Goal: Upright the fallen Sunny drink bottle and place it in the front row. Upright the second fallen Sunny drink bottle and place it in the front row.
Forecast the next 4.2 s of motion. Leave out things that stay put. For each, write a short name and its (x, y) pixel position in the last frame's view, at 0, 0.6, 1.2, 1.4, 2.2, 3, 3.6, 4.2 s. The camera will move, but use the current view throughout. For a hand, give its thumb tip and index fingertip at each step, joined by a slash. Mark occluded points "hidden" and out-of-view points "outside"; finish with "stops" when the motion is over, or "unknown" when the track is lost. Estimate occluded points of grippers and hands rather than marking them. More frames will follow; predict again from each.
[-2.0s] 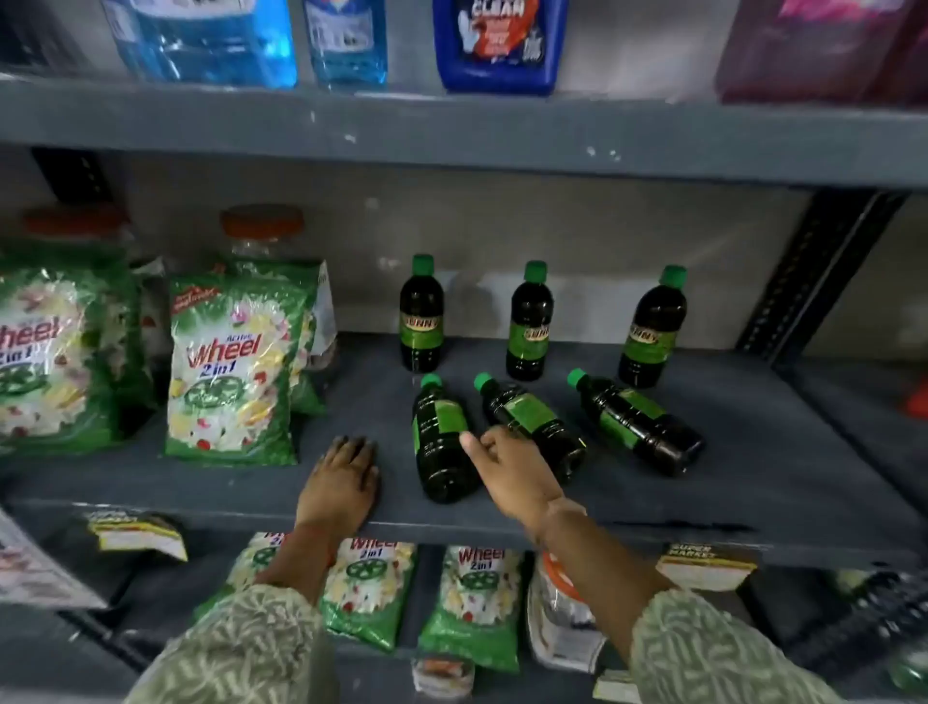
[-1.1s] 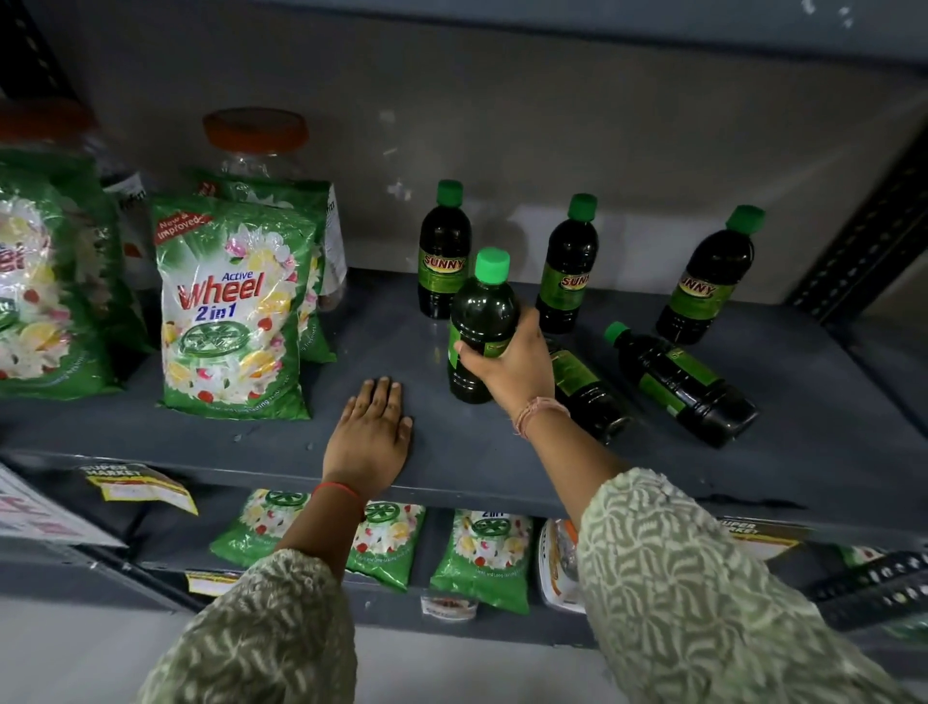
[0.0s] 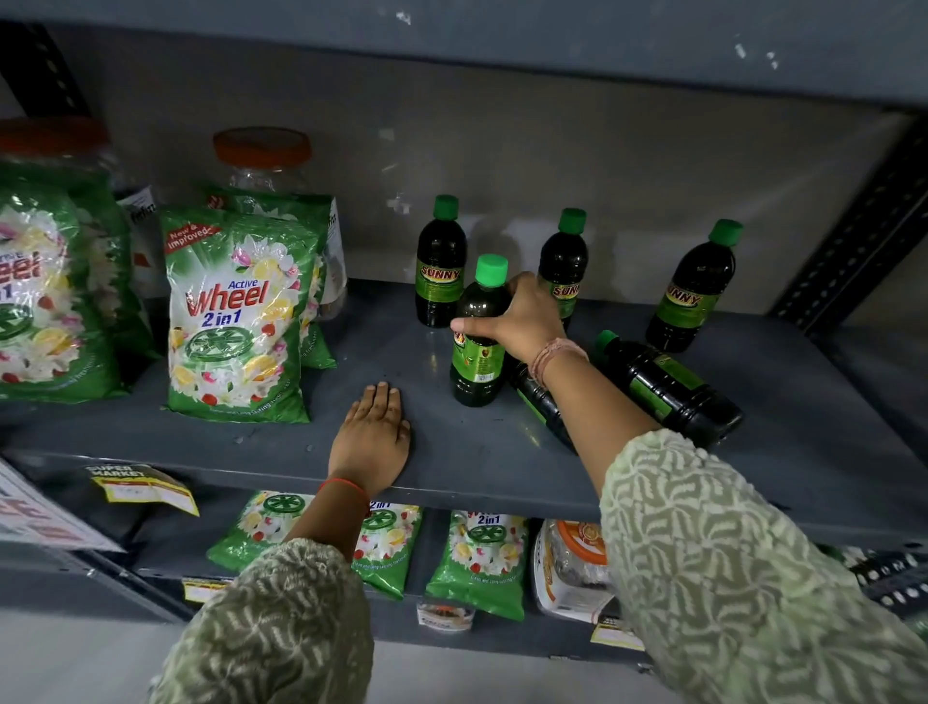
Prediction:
dark Sunny bottle with green cap: (480, 334) (485, 334) (495, 402) stops
dark Sunny bottle with green cap: (542, 402) (542, 402) hidden hidden (568, 334) (571, 343) stops
left hand: (401, 415)/(391, 381) (403, 416)/(394, 380) (405, 416)/(397, 381) (406, 416)/(397, 381) (420, 411)/(412, 378) stops
right hand: (450, 323)/(498, 294) (470, 328)/(492, 292) (482, 403)/(496, 353) (481, 409)/(496, 351) (535, 330)/(587, 320) (543, 312)/(607, 296) (579, 344)/(579, 302) (570, 349)/(579, 312)

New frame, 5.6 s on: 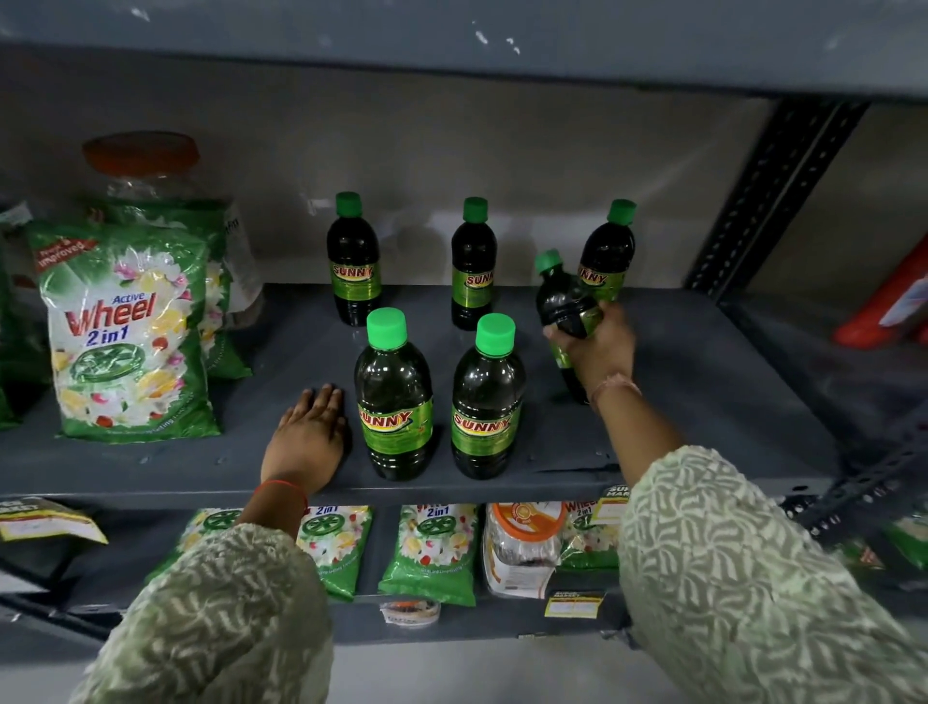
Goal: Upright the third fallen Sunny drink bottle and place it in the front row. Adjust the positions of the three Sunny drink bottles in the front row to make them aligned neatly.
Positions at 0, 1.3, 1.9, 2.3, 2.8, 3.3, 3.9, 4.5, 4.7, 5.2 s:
dark Sunny bottle with green cap: (393, 398) (393, 398) (393, 398) (393, 398) (393, 398) (393, 398) (393, 398) (393, 398) (393, 398) (324, 389)
dark Sunny bottle with green cap: (487, 399) (487, 399) (487, 399) (487, 399) (487, 399) (487, 399) (487, 401) (507, 401) (507, 401) (485, 393)
dark Sunny bottle with green cap: (571, 327) (562, 335) (568, 332) (574, 365) (588, 398) (587, 400) (636, 400) (682, 402) stops
left hand: (340, 415)/(337, 381) (339, 416)/(337, 384) (340, 415)/(335, 384) (340, 415)/(335, 384) (340, 418)/(335, 387) (332, 454)/(328, 461) (512, 472)/(462, 449) (502, 468)/(435, 451) (432, 458)/(340, 430) (367, 449)/(315, 418)
right hand: (545, 329)/(580, 310) (534, 319)/(589, 283) (551, 317)/(578, 289) (567, 354)/(580, 324) (583, 390)/(594, 349) (545, 480)/(619, 396) (596, 464)/(642, 441) (611, 493)/(673, 465) (484, 490)/(540, 418) (455, 473)/(498, 418)

